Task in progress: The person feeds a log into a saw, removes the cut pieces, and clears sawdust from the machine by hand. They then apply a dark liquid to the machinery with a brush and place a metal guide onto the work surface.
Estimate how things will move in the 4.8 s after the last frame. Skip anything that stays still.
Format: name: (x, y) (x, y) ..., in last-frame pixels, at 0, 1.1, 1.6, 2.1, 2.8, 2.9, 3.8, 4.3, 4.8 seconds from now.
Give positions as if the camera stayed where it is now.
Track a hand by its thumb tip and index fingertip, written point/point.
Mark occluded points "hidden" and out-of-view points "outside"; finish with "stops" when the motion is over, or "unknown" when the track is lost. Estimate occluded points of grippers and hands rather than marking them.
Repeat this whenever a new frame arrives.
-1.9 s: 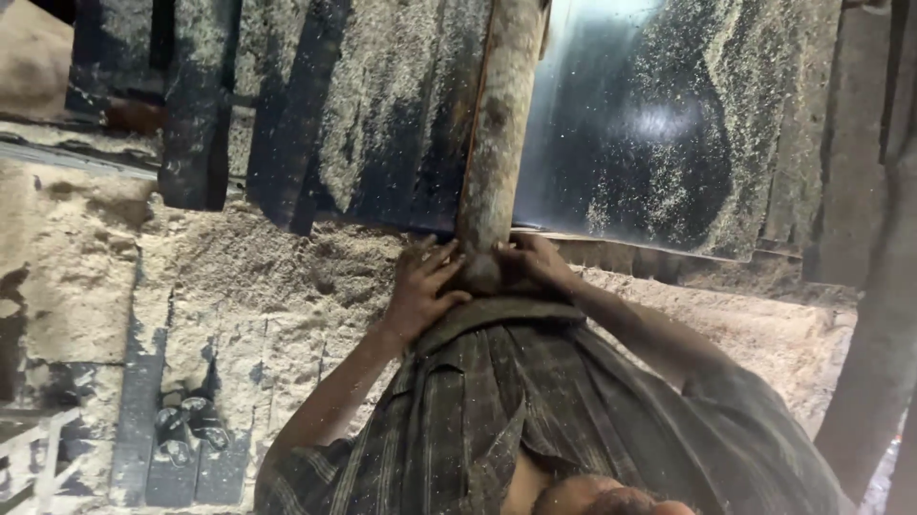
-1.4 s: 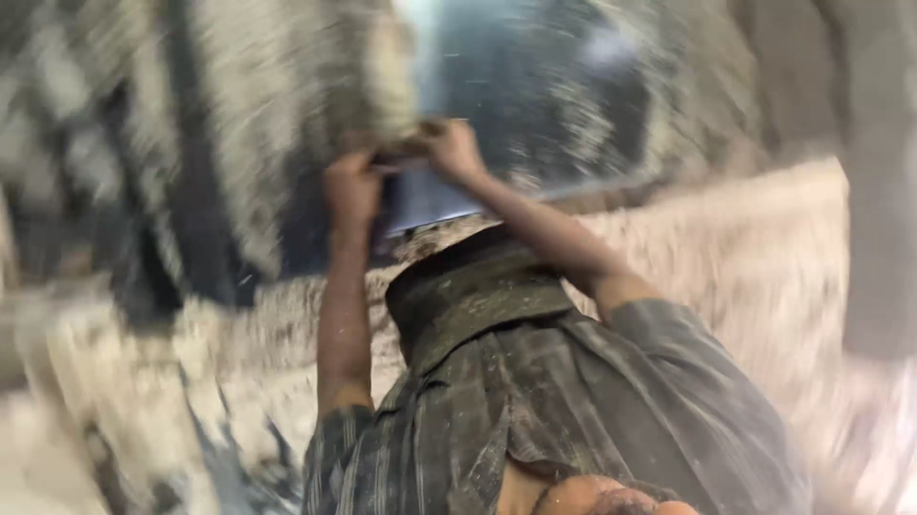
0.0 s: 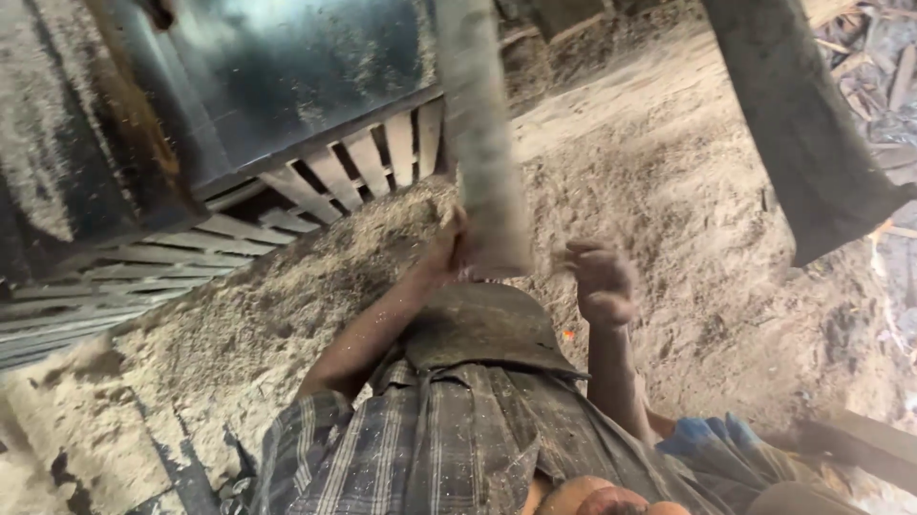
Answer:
pale gray log: (480, 129) (421, 174) (412, 200) (245, 153) (206, 111) (206, 107) (367, 185) (407, 161) (390, 193)
left hand: (456, 211)/(477, 219) (432, 310)/(434, 265) (322, 332)/(352, 293) (124, 234)/(88, 201) (69, 162)/(54, 130) (70, 159)/(57, 126) (303, 335)/(249, 299) (431, 309)/(427, 281) (428, 311)/(383, 274)
right hand: (595, 299)/(586, 258) (434, 218)/(414, 223) (386, 267)/(404, 239) (305, 154)/(320, 163) (284, 22)/(357, 76) (287, 19)/(359, 74) (444, 106)/(424, 99) (399, 253)/(442, 199) (393, 286)/(432, 208)

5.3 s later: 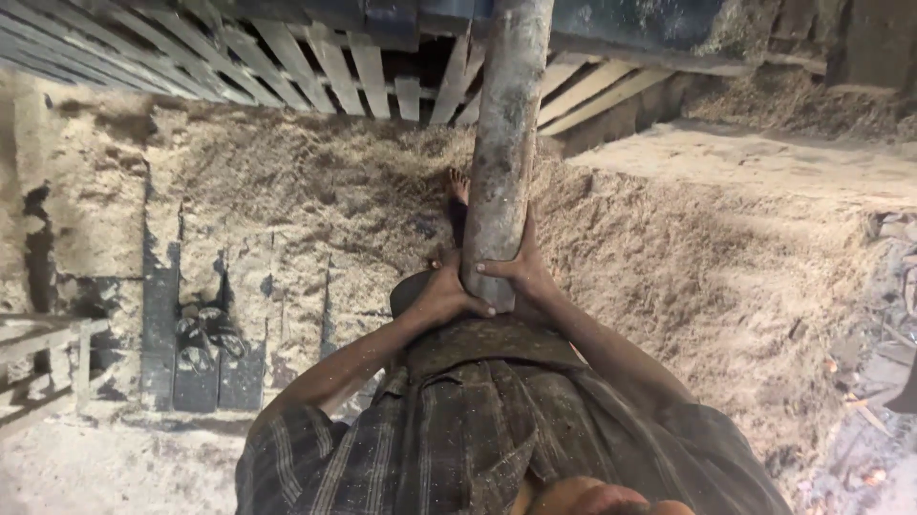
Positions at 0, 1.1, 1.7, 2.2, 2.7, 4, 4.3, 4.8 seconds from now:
pale gray log: (506, 150) (508, 113) (508, 91) (512, 45) outside outside outside outside
left hand: (491, 314)/(476, 249) (496, 292)/(478, 236) (491, 259)/(472, 209) (498, 205)/(477, 164) (513, 137)/(491, 109) (401, 23)/outside (389, 78)/(347, 40) (390, 79)/(359, 55)
right hand: (482, 271)/(530, 203) (477, 253)/(533, 185) (479, 210)/(530, 150) (491, 152)/(538, 89) (510, 82)/(555, 14) outside outside outside

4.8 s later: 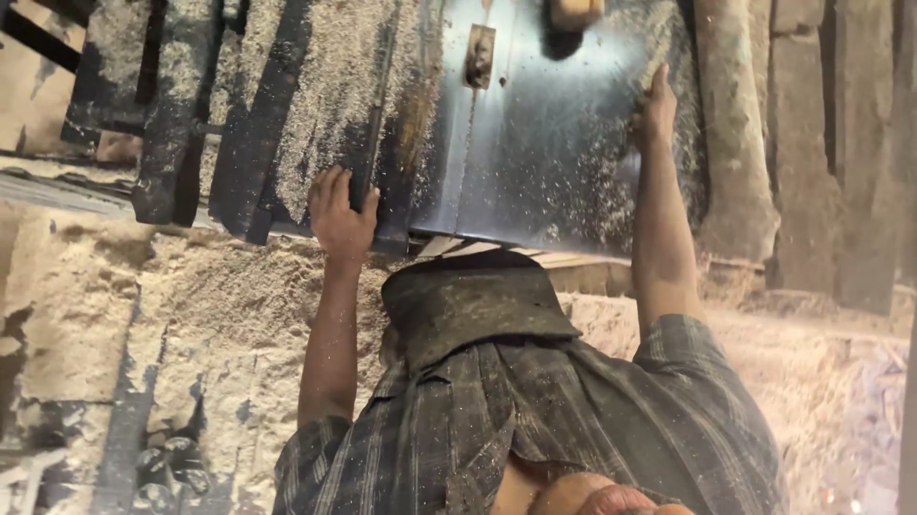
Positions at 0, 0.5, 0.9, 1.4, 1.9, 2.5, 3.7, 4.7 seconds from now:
pale gray log: (576, 11) (554, 187) (476, 268) (455, 265) (459, 250) (461, 211) (488, 98) (583, 162)
flat dark metal guide bar: (272, 117) (272, 117) (272, 117) (272, 117) (272, 117) (272, 117) (251, 162) (370, 232)
left hand: (373, 192)/(347, 172) (450, 276)/(420, 223) (460, 415)/(434, 345) (448, 430)/(425, 354) (449, 415)/(431, 348) (451, 342)/(430, 282) (265, 207)/(197, 186) (358, 381)/(345, 361)
right hand: (668, 63)/(642, 91) (522, 222)/(584, 193) (441, 413)/(499, 343) (429, 418)/(485, 343) (430, 412)/(483, 335) (431, 342)/(485, 269) (516, 95)/(520, 76) (468, 265)/(492, 228)

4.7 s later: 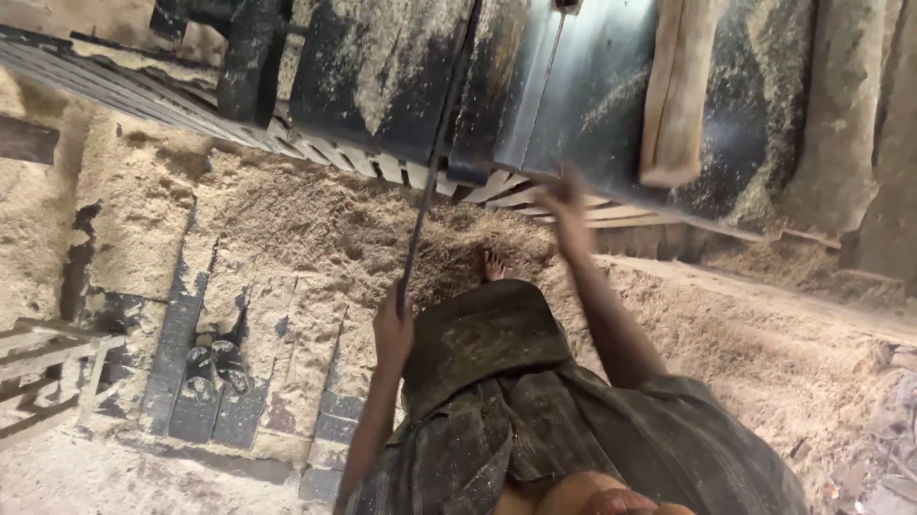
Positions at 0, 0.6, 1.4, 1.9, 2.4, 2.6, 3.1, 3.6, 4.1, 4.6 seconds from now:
mottled log with flared end: (841, 114) (841, 114) (841, 114) (841, 114) (841, 114) (841, 114) (843, 133) (714, 122) (567, 210) (550, 200)
pale gray log: (681, 89) (635, 96) (525, 129) (535, 101) (530, 69) (532, 50) (543, 5) hidden hidden hidden
flat dark metal guide bar: (441, 143) (480, 71) stops
left hand: (407, 299)/(396, 279) (395, 118)/(364, 120) (510, 310)/(467, 242) (502, 256)/(477, 203) (502, 146)/(487, 111) (508, 101)/(492, 74) (515, 1)/outside (613, 179)/(612, 171) (525, 350)/(509, 291) (516, 354)/(497, 284)
right hand: (534, 193)/(563, 158) (597, 121)/(671, 75) (471, 252)/(531, 186) (487, 190)/(547, 149) (544, 79)/(548, 77) (547, 105)/(550, 91) (795, 179)/(832, 160) (622, 182)/(682, 147) (542, 312)/(542, 285) (503, 332)/(555, 274)

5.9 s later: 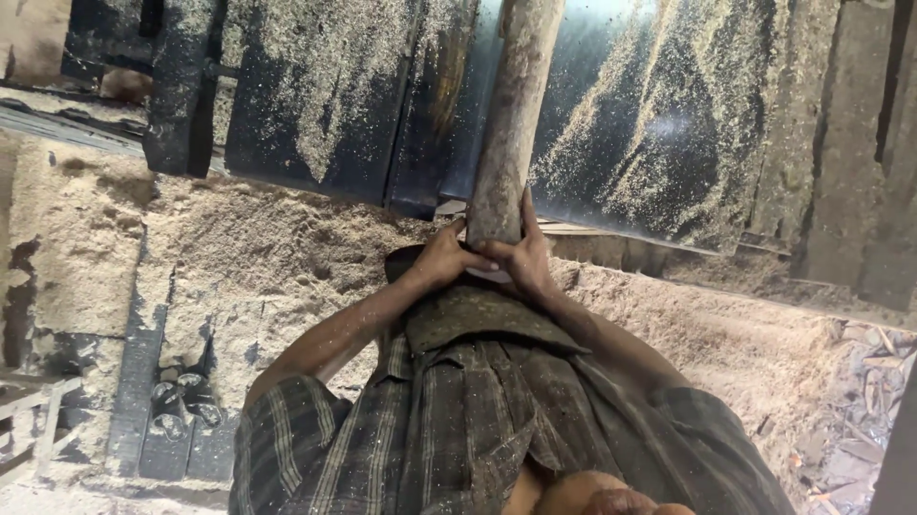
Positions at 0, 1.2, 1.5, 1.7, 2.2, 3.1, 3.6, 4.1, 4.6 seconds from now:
mottled log with flared end: (513, 122) (534, 38) (545, 6) outside outside (613, 159) (513, 259) (493, 249) (503, 239)
left hand: (492, 271)/(474, 219) (531, 125)/(517, 105) (528, 109)/(519, 87) (506, 116)/(487, 83) (385, 130)/(356, 104) (502, 248)/(476, 194) (479, 434)/(469, 355) (466, 415)/(453, 341) (474, 404)/(459, 342)
right hand: (489, 250)/(532, 190) (554, 62)/(563, 47) outside outside outside (586, 185)/(643, 159) (461, 424)/(525, 347) (461, 407)/(515, 332) (462, 396)/(524, 324)

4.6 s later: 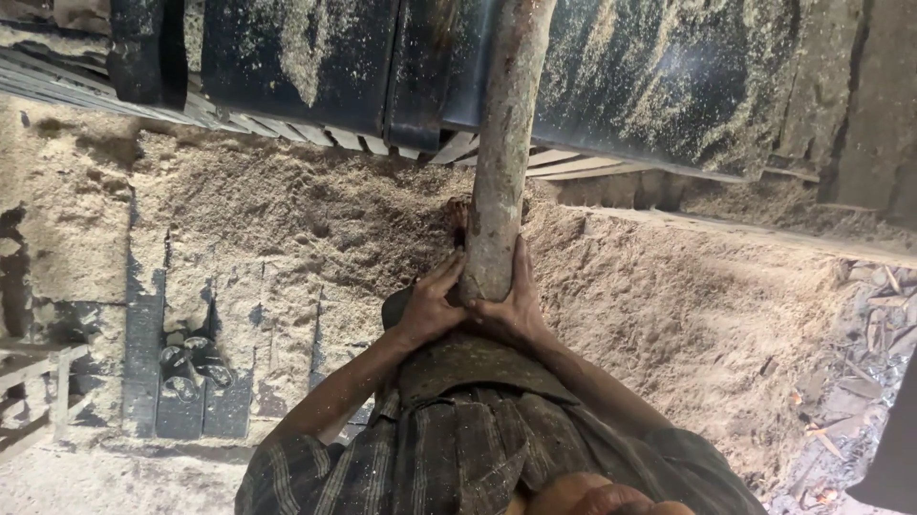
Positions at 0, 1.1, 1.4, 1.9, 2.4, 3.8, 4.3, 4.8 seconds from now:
mottled log with flared end: (507, 146) (524, 56) (532, 26) outside hidden (461, 167) (476, 134) (474, 66)
left hand: (482, 313)/(465, 253) (498, 202)/(480, 129) (512, 148)/(494, 81) (537, 46)/(479, 2) (500, 131)/(450, 86) (442, 297)/(434, 264) (445, 241)/(437, 218) (452, 104)/(448, 90)
right hand: (470, 304)/(529, 235) (492, 172)/(547, 114) (506, 121)/(560, 62) (538, 19)/outside (614, 73)/(670, 43) (433, 237)/(475, 187) (448, 195)/(493, 148) (473, 82)/(503, 59)

